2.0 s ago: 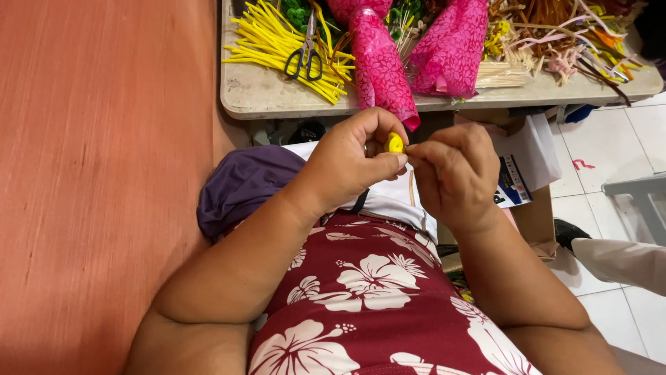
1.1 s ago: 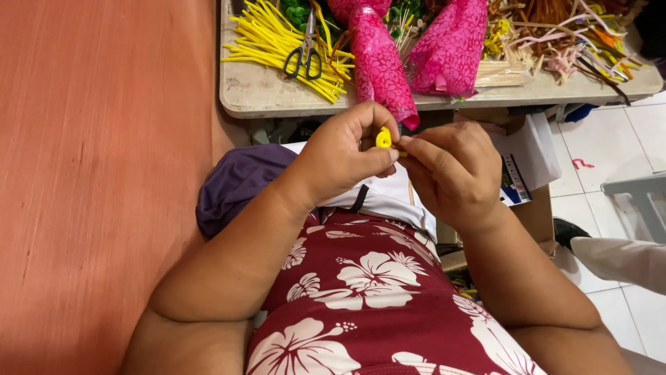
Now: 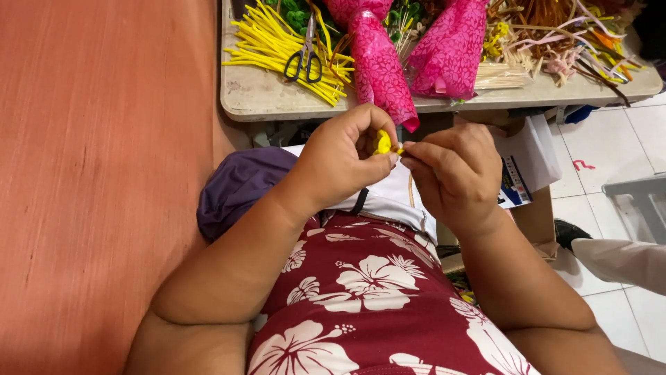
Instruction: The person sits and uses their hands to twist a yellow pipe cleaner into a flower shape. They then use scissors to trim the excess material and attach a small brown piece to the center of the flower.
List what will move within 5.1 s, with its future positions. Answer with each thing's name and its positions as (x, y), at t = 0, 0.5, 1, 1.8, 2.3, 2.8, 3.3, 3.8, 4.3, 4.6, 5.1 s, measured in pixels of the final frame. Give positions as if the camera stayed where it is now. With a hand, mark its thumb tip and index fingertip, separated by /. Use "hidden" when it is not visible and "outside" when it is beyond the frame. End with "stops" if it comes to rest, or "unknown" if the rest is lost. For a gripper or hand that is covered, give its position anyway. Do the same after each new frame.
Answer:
yellow pipe cleaner flower with brown stem: (384, 143) (393, 153) (382, 137) (379, 138) (392, 149) (378, 142) (375, 139) (381, 154) (371, 145) (377, 148) (413, 146)
left hand: (387, 162)/(396, 139) (393, 169)/(405, 145) (390, 157)/(394, 133) (392, 158)/(395, 134) (392, 161)/(408, 140) (389, 160)/(392, 143) (390, 159)/(390, 140) (394, 163)/(399, 152) (387, 165)/(388, 147) (389, 166)/(392, 149) (364, 104)/(428, 126)
right hand: (402, 154)/(404, 143) (418, 153)/(413, 160) (402, 151)/(406, 139) (405, 155)/(414, 130) (423, 145)/(420, 149) (405, 146)/(409, 137) (396, 169)/(419, 121) (414, 153)/(414, 160) (408, 157)/(410, 153) (415, 158)/(414, 162) (414, 146)/(407, 133)

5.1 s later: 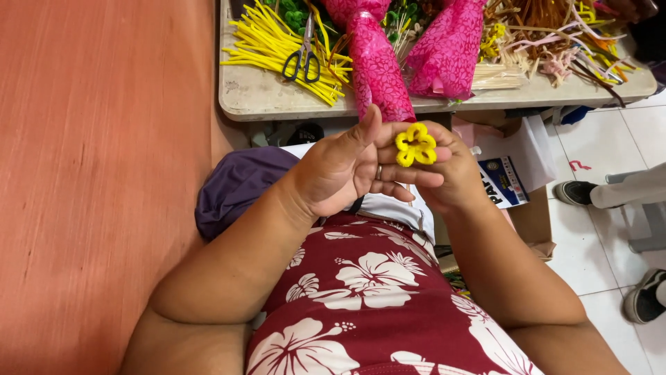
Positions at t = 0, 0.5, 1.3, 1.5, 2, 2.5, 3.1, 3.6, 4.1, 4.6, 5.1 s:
yellow pipe cleaner flower with brown stem: (415, 146) (410, 140) (410, 159) (412, 155) (407, 164) (420, 157) (413, 156) (418, 162) (416, 166) stops
left hand: (367, 103)/(431, 126) (389, 129)/(414, 116) (404, 156)/(407, 140) (403, 151)/(407, 135) (406, 153)/(412, 143) (408, 162)/(410, 146) (410, 166)/(401, 153) (408, 166)/(409, 153) (412, 172)/(410, 158) (415, 173)/(413, 160) (410, 173)/(404, 162)
right hand: (416, 145)/(409, 133) (422, 150)/(435, 123) (424, 141)/(422, 143) (429, 139)/(425, 144) (404, 152)/(410, 139) (457, 140)/(464, 112) (427, 171)/(441, 156) (427, 175)/(445, 129) (425, 173)/(440, 151) (431, 172)/(449, 148) (436, 166)/(449, 156)

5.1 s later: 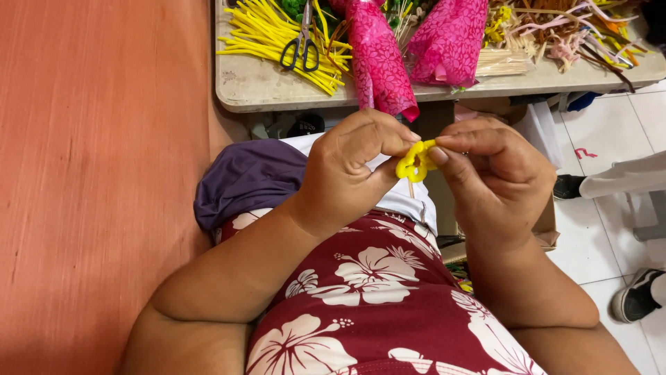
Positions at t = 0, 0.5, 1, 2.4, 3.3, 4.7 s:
yellow pipe cleaner flower with brown stem: (417, 160) (416, 155) (415, 148) (430, 170) (412, 162) (473, 72)
left hand: (407, 166)/(400, 154) (411, 166)/(400, 155) (411, 162)/(401, 147) (408, 170)/(412, 162) (416, 175)/(407, 160) (281, 145)/(284, 145)
right hand: (434, 158)/(448, 147) (429, 155)/(442, 145) (480, 150)/(474, 98) (410, 182)/(427, 134) (412, 168)/(414, 163) (465, 85)/(465, 83)

